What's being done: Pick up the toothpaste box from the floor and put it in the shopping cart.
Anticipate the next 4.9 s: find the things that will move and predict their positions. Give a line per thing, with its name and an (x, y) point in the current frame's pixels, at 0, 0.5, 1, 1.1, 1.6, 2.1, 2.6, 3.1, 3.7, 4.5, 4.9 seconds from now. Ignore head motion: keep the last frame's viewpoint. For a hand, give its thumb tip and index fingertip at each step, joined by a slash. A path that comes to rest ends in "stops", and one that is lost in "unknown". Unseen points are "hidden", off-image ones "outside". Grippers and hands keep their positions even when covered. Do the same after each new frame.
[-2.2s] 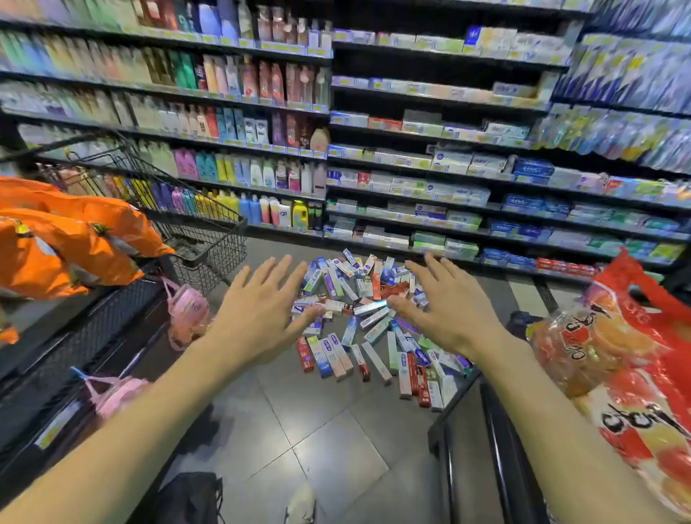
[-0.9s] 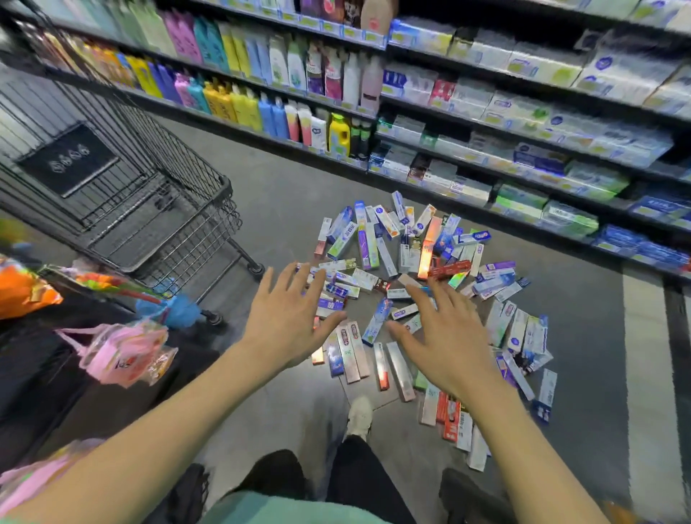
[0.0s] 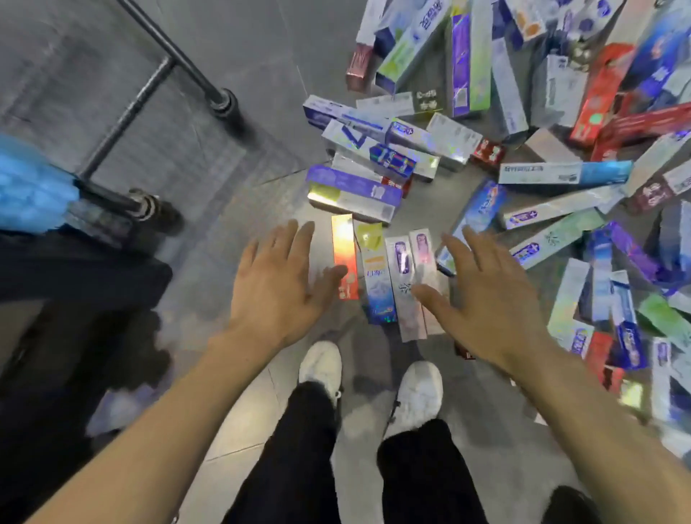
red Canban toothpaste box: (344, 257) (344, 257) (345, 259) (345, 259) (330, 263) (303, 280) (311, 277) (275, 266) hidden hidden hidden
lime-and-blue Crest toothpaste box: (376, 273) (376, 273) (376, 273) (376, 273) (376, 273) (358, 259) (361, 267) (406, 227) hidden hidden hidden
left hand: (337, 266)/(303, 231) (337, 257)/(314, 231) (355, 254)/(328, 244) (354, 253)/(330, 245) (343, 260)/(320, 254) (313, 272)/(294, 270) (323, 270)/(304, 262) (307, 254)/(276, 222) unknown
right hand: (415, 282)/(445, 236) (375, 264)/(398, 236) (379, 271)/(400, 243) (379, 274)/(400, 244) (366, 273)/(391, 243) (340, 283)/(359, 250) (347, 275)/(360, 264) (370, 239)/(387, 201) unknown

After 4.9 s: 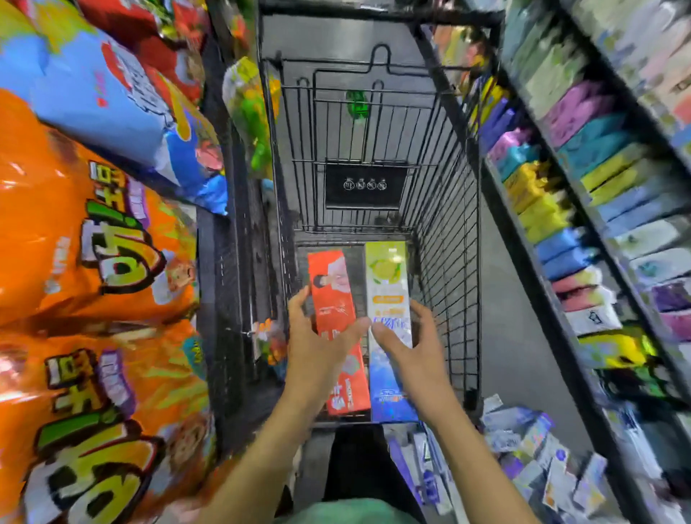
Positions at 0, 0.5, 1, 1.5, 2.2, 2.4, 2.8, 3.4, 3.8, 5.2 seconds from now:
red Canban toothpaste box: (338, 332) (338, 254) (325, 256) (308, 250) (303, 258) stops
lime-and-blue Crest toothpaste box: (390, 332) (390, 258) (363, 263) (357, 265) (344, 260) (334, 261) (322, 260) (322, 271) stops
left hand: (366, 321)/(320, 289) (351, 253)/(338, 237) (336, 253)/(326, 243) (317, 257)/(300, 243) (323, 207)/(315, 192) (299, 200)/(287, 182) (294, 201)/(288, 183) (292, 205)/(289, 187) (338, 242)/(338, 221) outside
right hand: (375, 326)/(396, 301) (383, 257)/(392, 245) (356, 260)/(366, 250) (351, 260)/(359, 252) (340, 254)/(348, 249) (331, 255)/(338, 251) (323, 261)/(329, 253) (327, 253)/(332, 246) (369, 243)/(382, 218) outside

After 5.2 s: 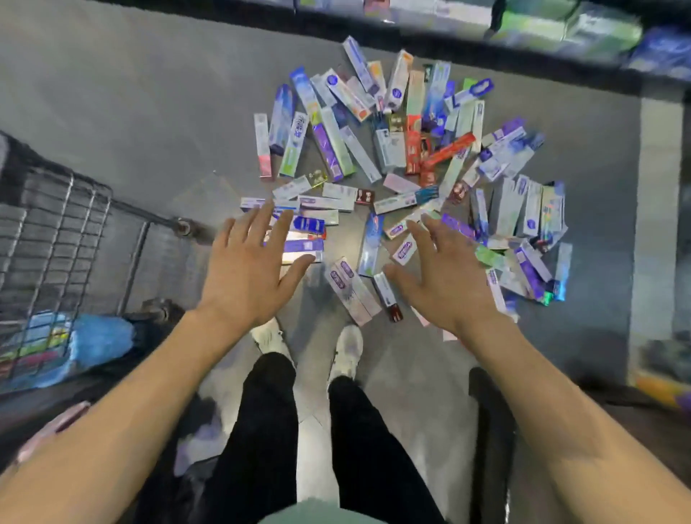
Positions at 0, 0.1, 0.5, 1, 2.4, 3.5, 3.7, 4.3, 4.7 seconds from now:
white tea toothpaste box with purple logo: (347, 295) (347, 295) (347, 295) (347, 295) (339, 302) (267, 328) (133, 455) hidden hidden
white and pink tea toothpaste box with purple logo: (360, 286) (360, 286) (360, 286) (360, 286) (364, 301) (333, 309) (299, 340) hidden hidden
left hand: (305, 252)/(279, 216) (321, 266)/(299, 235) (338, 299)/(327, 275) (336, 287)/(328, 270) (349, 299)/(333, 289) (302, 316)/(261, 280) (231, 379)/(145, 292) unknown
right hand: (390, 260)/(414, 225) (389, 272)/(410, 244) (373, 301)/(389, 283) (356, 292)/(366, 279) (368, 301)/(365, 300) (334, 302)/(338, 269) (296, 325)/(307, 252) unknown

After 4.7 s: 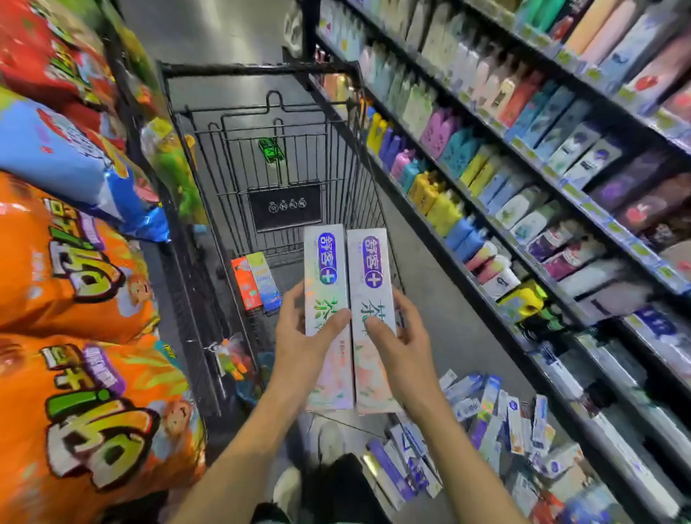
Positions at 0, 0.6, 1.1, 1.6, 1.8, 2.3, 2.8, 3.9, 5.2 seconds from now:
white tea toothpaste box with purple logo: (328, 318) (305, 250) (288, 261) (285, 269) (284, 270) (282, 270) (282, 270) (282, 270) hidden
white and pink tea toothpaste box with purple logo: (374, 320) (336, 248) (312, 266) (309, 272) (310, 270) (309, 268) (297, 270) (302, 258) hidden
left hand: (350, 313)/(318, 282) (316, 252)/(294, 248) (300, 263)/(283, 262) (296, 271)/(276, 275) (294, 273)/(273, 273) (291, 271)/(265, 267) (286, 273)/(264, 266) (308, 268)/(296, 258) (418, 487)/(424, 463)
right hand: (371, 321)/(384, 290) (331, 251)/(336, 235) (311, 269)/(315, 258) (309, 273)/(314, 264) (310, 272)/(314, 262) (309, 270)/(313, 261) (298, 269)/(300, 260) (319, 265)/(323, 257) (442, 509)/(460, 504)

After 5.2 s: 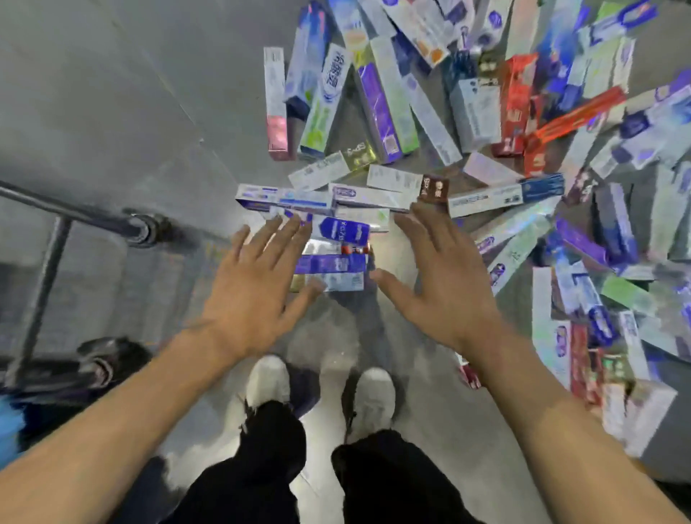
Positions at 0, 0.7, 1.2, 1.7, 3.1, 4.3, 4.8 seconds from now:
white toothpaste box with purple side and orange mark: (327, 264) (327, 264) (331, 272) (330, 277) (251, 263) hidden hidden
gold-and-white SP-3 toothpaste box: (328, 282) (328, 282) (328, 282) (328, 297) (328, 271) hidden hidden
left hand: (316, 280)/(300, 229) (306, 280)/(297, 250) (327, 282)/(312, 267) (326, 287)/(318, 269) (258, 259)/(248, 254) unknown
right hand: (377, 266)/(401, 219) (342, 290)/(353, 255) (347, 299)/(362, 265) (344, 309)/(357, 277) (320, 291)/(333, 280) unknown

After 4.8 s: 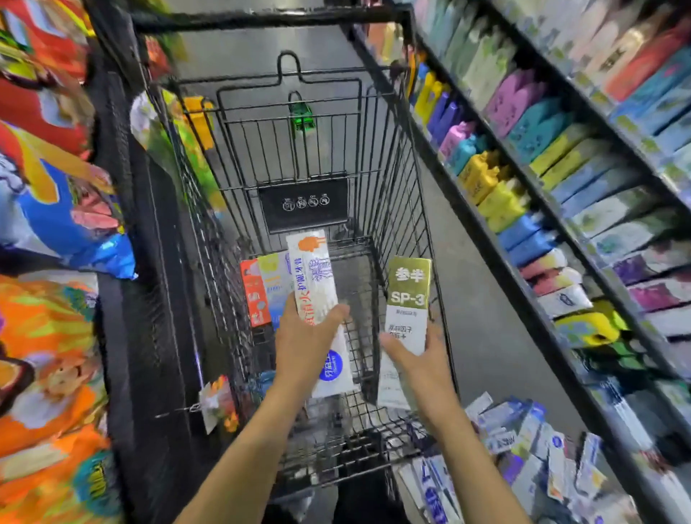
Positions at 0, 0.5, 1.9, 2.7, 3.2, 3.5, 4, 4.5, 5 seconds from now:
white toothpaste box with purple side and orange mark: (320, 313) (334, 275) (334, 275) (336, 277) (336, 282) stops
gold-and-white SP-3 toothpaste box: (404, 332) (376, 278) (373, 281) (371, 280) (372, 280) (366, 274) (353, 272) (352, 271) (354, 262)
left hand: (344, 305)/(326, 291) (350, 259)/(330, 257) (345, 270)/(313, 250) (346, 269)/(317, 248) (345, 269)/(315, 253) (338, 275)/(313, 259) (333, 276)/(314, 258) (332, 271)/(314, 259) (346, 266)/(327, 246)
right hand: (374, 335)/(397, 317) (364, 271)/(370, 270) (361, 278)/(368, 278) (361, 278)/(367, 276) (362, 279)/(368, 278) (360, 273)/(363, 272) (351, 267)/(352, 263) (347, 277)/(361, 261) (352, 266)/(366, 242)

